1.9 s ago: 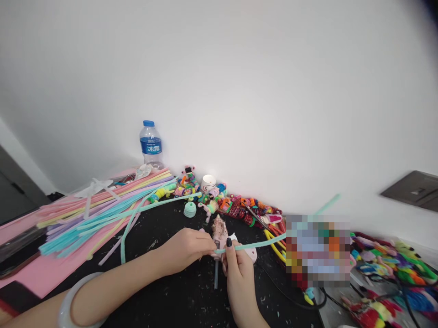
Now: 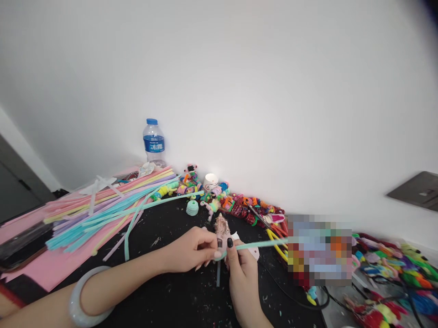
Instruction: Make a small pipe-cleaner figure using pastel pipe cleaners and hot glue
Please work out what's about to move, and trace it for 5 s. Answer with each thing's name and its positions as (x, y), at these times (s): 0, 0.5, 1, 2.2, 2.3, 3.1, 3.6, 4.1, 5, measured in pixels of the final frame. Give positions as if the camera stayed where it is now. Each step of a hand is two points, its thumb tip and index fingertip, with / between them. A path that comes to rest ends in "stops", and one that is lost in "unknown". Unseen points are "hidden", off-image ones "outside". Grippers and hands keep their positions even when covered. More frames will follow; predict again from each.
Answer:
mint green pipe cleaner: (274, 242) (257, 235) (278, 234) (282, 252) (279, 256) (250, 276) (231, 246) (234, 198) (241, 203)
pink hot glue gun: (225, 240) (225, 240) (225, 240) (225, 240) (225, 240) (225, 240) (224, 239) (224, 239) (237, 233)
left hand: (222, 255)/(210, 260) (223, 261)/(219, 257) (220, 257)/(220, 261) (220, 232)/(215, 246) (222, 240)/(216, 251) (215, 222)/(213, 232) (198, 204)/(200, 198) (189, 196)/(191, 190) (208, 216)/(210, 214)
right hand: (229, 244)/(226, 263) (229, 243)/(225, 257) (227, 244)/(223, 259) (229, 244)/(222, 253) (229, 244)/(222, 251) (227, 246)/(225, 258) (235, 254)/(231, 232) (236, 252)/(231, 235) (230, 239)/(227, 229)

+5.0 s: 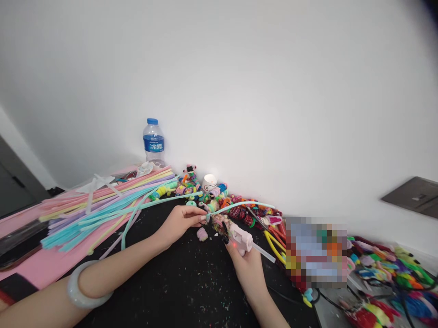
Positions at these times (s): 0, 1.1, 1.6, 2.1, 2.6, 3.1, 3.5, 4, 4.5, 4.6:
mint green pipe cleaner: (240, 204) (239, 205) (238, 204) (232, 196) (231, 200) (245, 228) (263, 236) (263, 233) (273, 237) (277, 242)
pink hot glue gun: (235, 234) hidden (235, 234) (227, 239) (219, 244) stops
left hand: (207, 217)/(208, 215) (207, 215)/(206, 212) (205, 214)/(205, 210) (201, 207)/(200, 203) (204, 211)/(204, 207) (214, 248)/(213, 241) (213, 251)/(219, 247) (215, 256)/(216, 263) (216, 249)/(214, 255) (215, 246)/(214, 253)

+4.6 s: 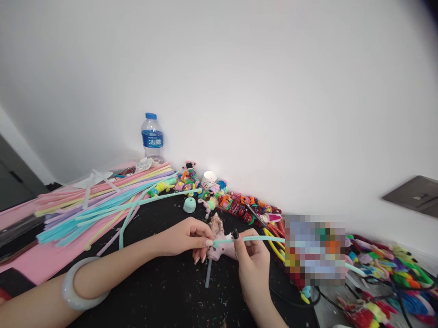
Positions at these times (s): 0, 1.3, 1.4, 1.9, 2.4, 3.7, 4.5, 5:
mint green pipe cleaner: (277, 240) (263, 278) (260, 280) (249, 283) (242, 281) stops
left hand: (214, 243)/(213, 249) (215, 228)/(213, 237) (215, 228)/(213, 238) (218, 235)/(214, 243) (218, 237)/(217, 248) (218, 242)/(216, 253) stops
right hand: (236, 233)/(238, 245) (222, 246)/(217, 258) (221, 247)/(215, 257) (219, 251)/(212, 255) stops

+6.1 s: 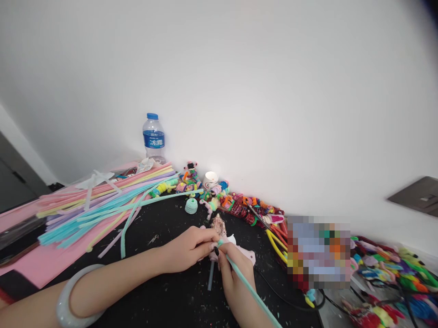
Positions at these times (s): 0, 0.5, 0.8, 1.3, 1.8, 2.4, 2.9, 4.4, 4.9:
mint green pipe cleaner: (248, 286) (269, 279) (271, 278) (275, 250) (251, 216) (218, 212) (201, 187) stops
left hand: (219, 244)/(217, 256) (219, 237)/(219, 240) (219, 240)/(220, 239) (220, 239)/(218, 235) (221, 245)/(215, 244) (220, 248)/(215, 245) (207, 213)/(206, 210) stops
right hand: (221, 251)/(215, 261) (228, 245)/(222, 259) (226, 245)/(221, 258) (221, 246)/(217, 253) (230, 243)/(225, 255) (237, 242)/(230, 251) (231, 257)/(226, 239) unknown

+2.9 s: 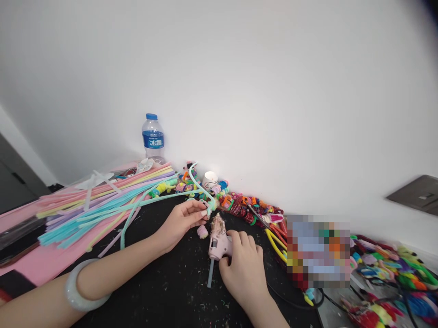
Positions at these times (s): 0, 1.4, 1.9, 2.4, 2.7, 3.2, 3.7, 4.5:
mint green pipe cleaner: (201, 187) (200, 186) (199, 186) (199, 185) (198, 185) (201, 186) (214, 195) (281, 225)
pink hot glue gun: (220, 241) hidden hidden (235, 233) (230, 238) (222, 238) stops
left hand: (207, 212)/(206, 210) (207, 212)/(206, 211) (206, 212)/(205, 210) (205, 210)/(205, 208) (204, 208)/(203, 207) (203, 209)/(203, 208) (210, 225)/(213, 228) (213, 240)/(220, 242)

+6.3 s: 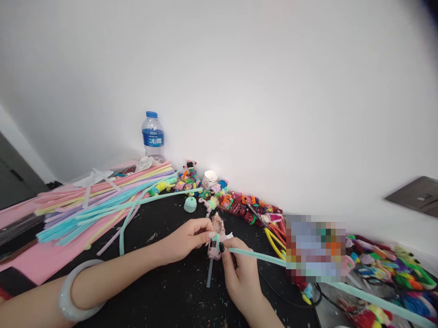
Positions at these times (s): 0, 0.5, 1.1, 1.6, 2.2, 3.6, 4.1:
mint green pipe cleaner: (301, 268) (290, 276) (272, 279) (254, 282) (298, 250) (278, 235) (277, 236)
left hand: (218, 233)/(210, 240) (218, 232)/(210, 241) (219, 234)/(212, 245) (218, 236)/(210, 247) (214, 233)/(223, 235) (213, 260)/(209, 258) (215, 261)/(205, 261)
right hand: (225, 248)/(217, 253) (220, 248)/(212, 254) (218, 250)/(208, 253) (217, 250)/(209, 251) (232, 243)/(225, 258) (225, 246)/(220, 261) (224, 248)/(220, 265)

